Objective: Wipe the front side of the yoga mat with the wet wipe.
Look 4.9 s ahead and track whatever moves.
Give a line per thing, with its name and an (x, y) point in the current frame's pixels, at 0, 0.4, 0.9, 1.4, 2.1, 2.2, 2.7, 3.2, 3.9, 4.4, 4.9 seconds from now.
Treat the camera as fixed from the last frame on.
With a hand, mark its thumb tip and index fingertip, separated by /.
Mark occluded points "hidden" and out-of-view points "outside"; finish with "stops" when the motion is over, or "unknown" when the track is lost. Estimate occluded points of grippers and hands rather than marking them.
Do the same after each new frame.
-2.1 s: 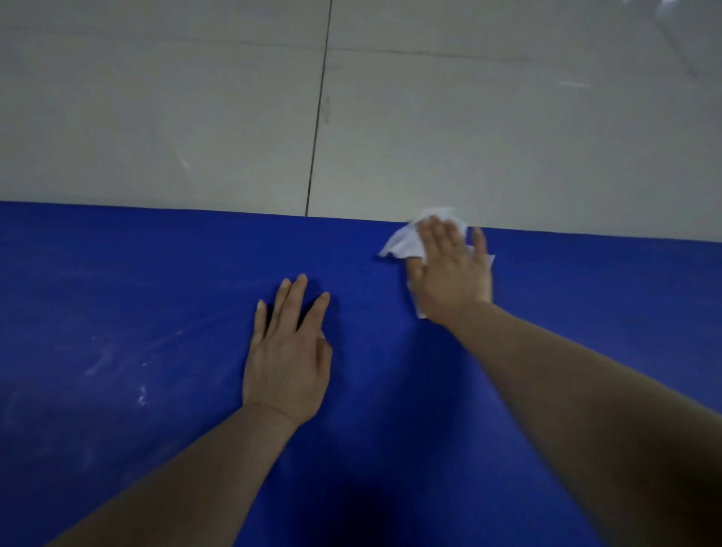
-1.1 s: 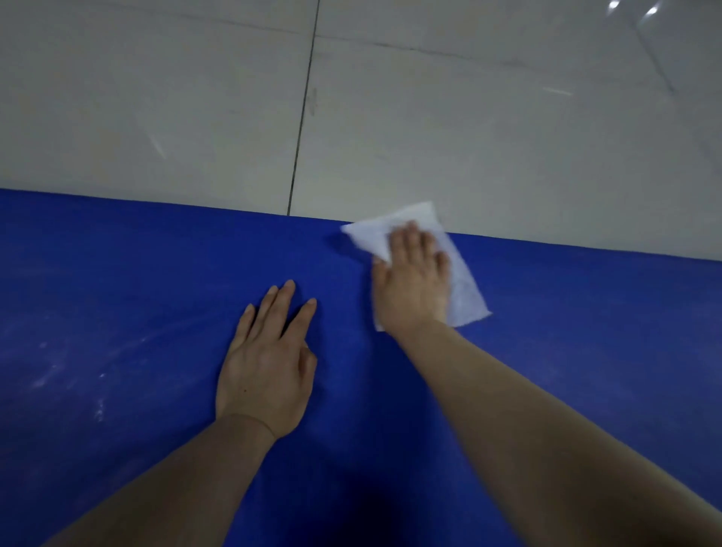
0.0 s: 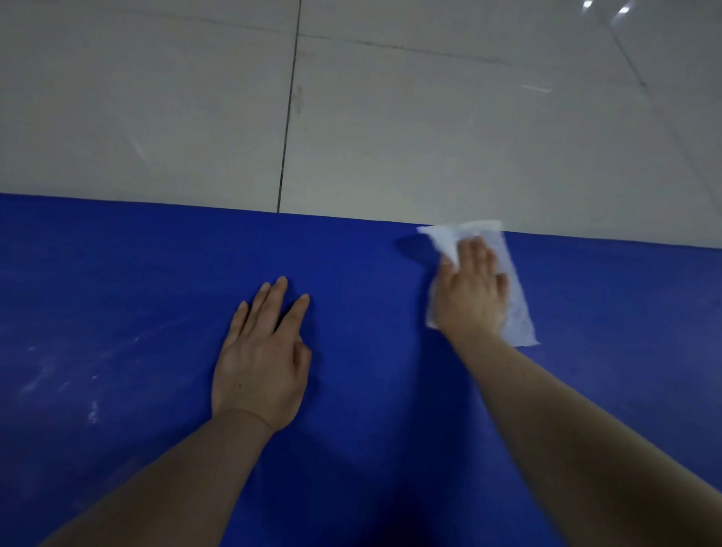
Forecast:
white wet wipe: (478, 283) (403, 251) (423, 310) (466, 370) (422, 382) (353, 408) (434, 450) (490, 496) outside outside outside
left hand: (294, 334)/(293, 300) (294, 335)/(295, 300) (294, 333)/(295, 301) (290, 333)/(295, 296) (271, 404)/(280, 356) (271, 405)/(274, 356) (269, 402)/(272, 351) (249, 522)/(269, 459) (250, 522)/(266, 461) outside outside/(242, 543)
right hand: (450, 259)/(464, 238) (360, 230)/(374, 203) (382, 289)/(403, 259) (428, 360)/(441, 312) (384, 367)/(407, 321) (306, 411)/(325, 353) (393, 428)/(422, 377) (448, 461)/(484, 417) outside/(335, 483) outside/(445, 488) outside/(349, 533)

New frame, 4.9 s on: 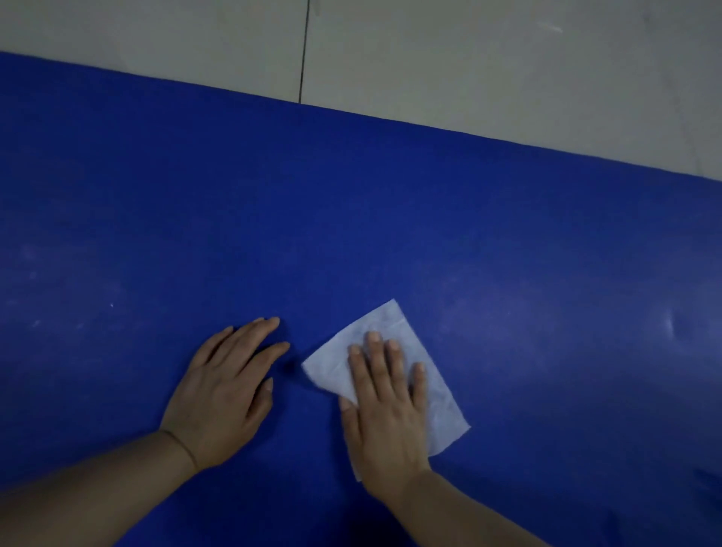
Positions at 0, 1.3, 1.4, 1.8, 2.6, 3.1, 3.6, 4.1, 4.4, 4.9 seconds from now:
white wet wipe: (386, 389) (430, 398) (409, 364) (391, 389) (403, 439) (443, 464) (415, 473) (312, 491) (442, 501) (378, 510)
left hand: (267, 377)/(278, 348) (232, 451)/(238, 401) (236, 447)/(240, 395) (238, 445)/(240, 390) (237, 443)/(244, 398) (238, 444)/(243, 400) (235, 444)/(243, 400) (208, 478)/(216, 425) (217, 480)/(222, 425) (213, 480)/(222, 430)
right hand: (347, 397)/(358, 348) (402, 373)/(424, 335) (375, 343)/(400, 306) (356, 388)/(369, 338) (364, 426)/(398, 377) (405, 448)/(438, 401) (375, 468)/(404, 411) (258, 491)/(287, 429) (397, 471)/(433, 433) (334, 497)/(361, 445)

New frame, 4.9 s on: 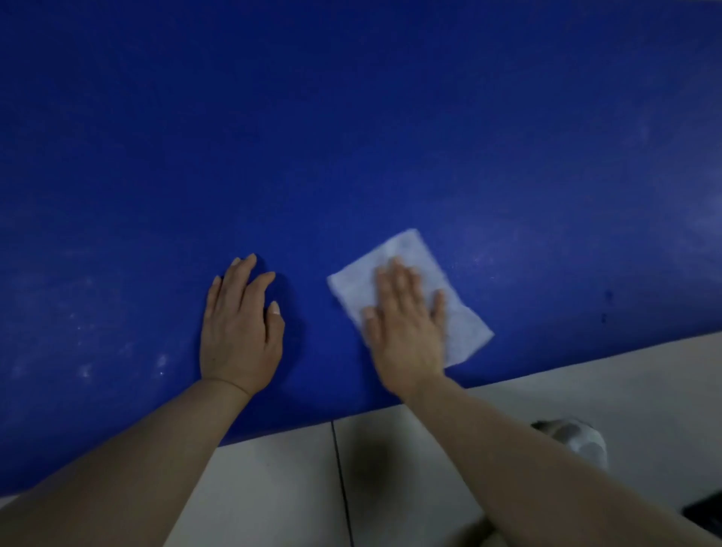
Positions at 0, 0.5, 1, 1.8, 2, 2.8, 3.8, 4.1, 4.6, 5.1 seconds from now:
white wet wipe: (410, 307) (366, 340) (348, 358) (434, 356) (357, 347) (344, 359) (379, 255) (426, 153) (374, 44) (470, 18)
left hand: (269, 300)/(265, 276) (266, 298)/(263, 276) (258, 324)/(254, 298) (262, 323)/(255, 299) (261, 325)/(255, 300) (260, 324)/(255, 302) (311, 256)/(312, 224) (361, 118)/(346, 86) (369, 134)/(353, 113) (369, 135)/(351, 113)
right hand: (371, 304)/(385, 265) (327, 363)/(328, 315) (321, 397)/(307, 345) (414, 397)/(386, 347) (332, 388)/(315, 332) (313, 397)/(293, 345) (340, 275)/(353, 242) (396, 142)/(418, 110) (347, 33)/outside outside

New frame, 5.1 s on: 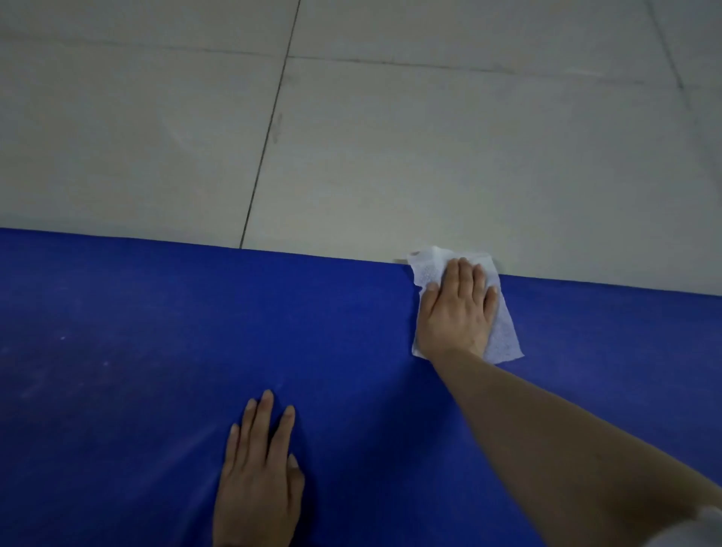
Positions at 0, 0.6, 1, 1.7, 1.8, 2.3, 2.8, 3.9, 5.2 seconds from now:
white wet wipe: (463, 307) (465, 308) (465, 307) (450, 304) (407, 305) (464, 315) (416, 304) (391, 327) (390, 395)
left hand: (288, 456)/(286, 407) (321, 354)/(315, 318) (322, 354)/(316, 318) (306, 377)/(305, 339) (306, 376)/(305, 340) (303, 376)/(306, 342) (298, 374)/(303, 346) (295, 400)/(291, 357) (292, 398)/(292, 361)
right hand: (436, 283)/(460, 258) (437, 280)/(459, 257) (436, 280)/(458, 257) (418, 280)/(451, 256) (374, 283)/(403, 252) (435, 294)/(459, 268) (387, 287)/(398, 254) (359, 317)/(376, 278) (351, 380)/(376, 335)

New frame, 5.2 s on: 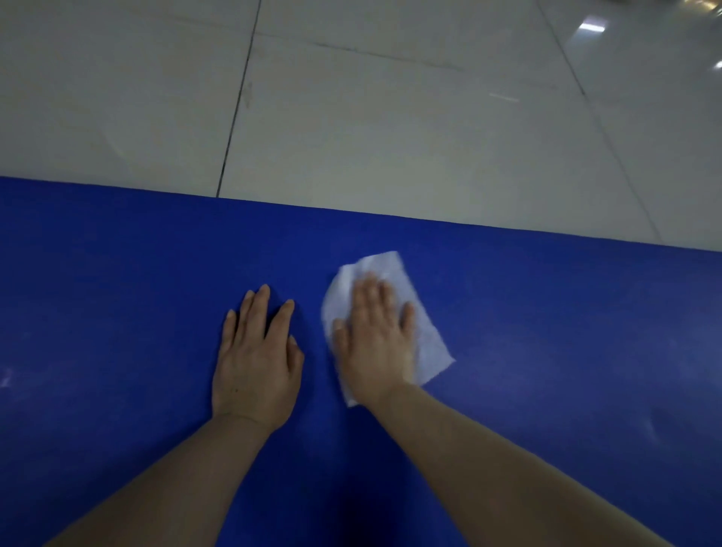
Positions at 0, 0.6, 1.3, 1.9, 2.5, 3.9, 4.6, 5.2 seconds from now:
white wet wipe: (384, 327) (398, 264) (416, 340) (346, 371) (320, 420) (327, 479) (432, 485) (393, 519)
left hand: (284, 341)/(280, 306) (287, 335)/(282, 305) (282, 340)/(281, 305) (253, 409)/(257, 369) (251, 411)/(254, 390) (220, 511)/(219, 458) (221, 507)/(219, 453) (221, 506)/(219, 452)
right hand: (346, 313)/(366, 274) (371, 250)/(382, 219) (384, 331)/(406, 289) (308, 361)/(331, 314) (273, 420)/(293, 374) (287, 477)/(311, 428) (393, 469)/(428, 416) (345, 501)/(389, 453)

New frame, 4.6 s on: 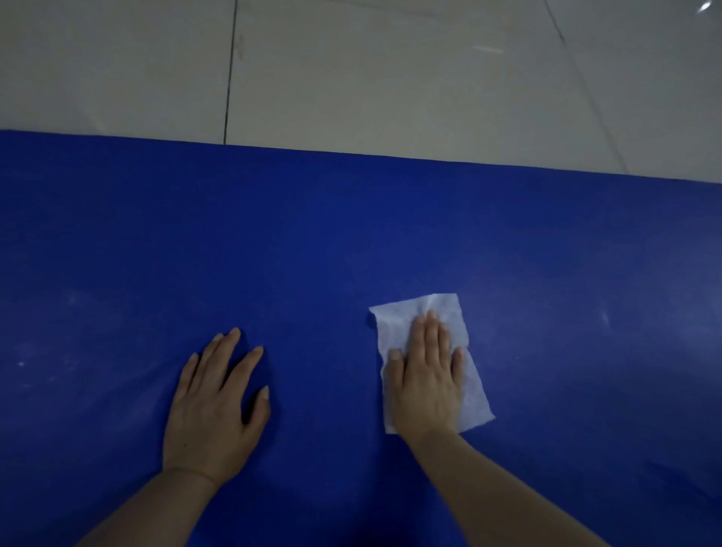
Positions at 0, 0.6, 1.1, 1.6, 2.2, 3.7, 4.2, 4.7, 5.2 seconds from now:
white wet wipe: (429, 363) (399, 390) (355, 406) (414, 418) (443, 421) (353, 482) (355, 487) (361, 509) (354, 491)
left hand: (263, 386)/(254, 355) (263, 385)/(254, 353) (262, 385)/(251, 349) (256, 447)/(239, 406) (252, 444)/(239, 403) (251, 444)/(238, 403) (250, 444)/(242, 395) (240, 523)/(247, 474) (264, 509)/(260, 455)
right hand: (398, 352)/(423, 316) (360, 379)/(393, 347) (316, 403)/(340, 362) (376, 411)/(407, 362) (412, 403)/(441, 368) (310, 486)/(340, 427) (311, 486)/(340, 428) (357, 523)/(363, 446) (307, 500)/(331, 430)

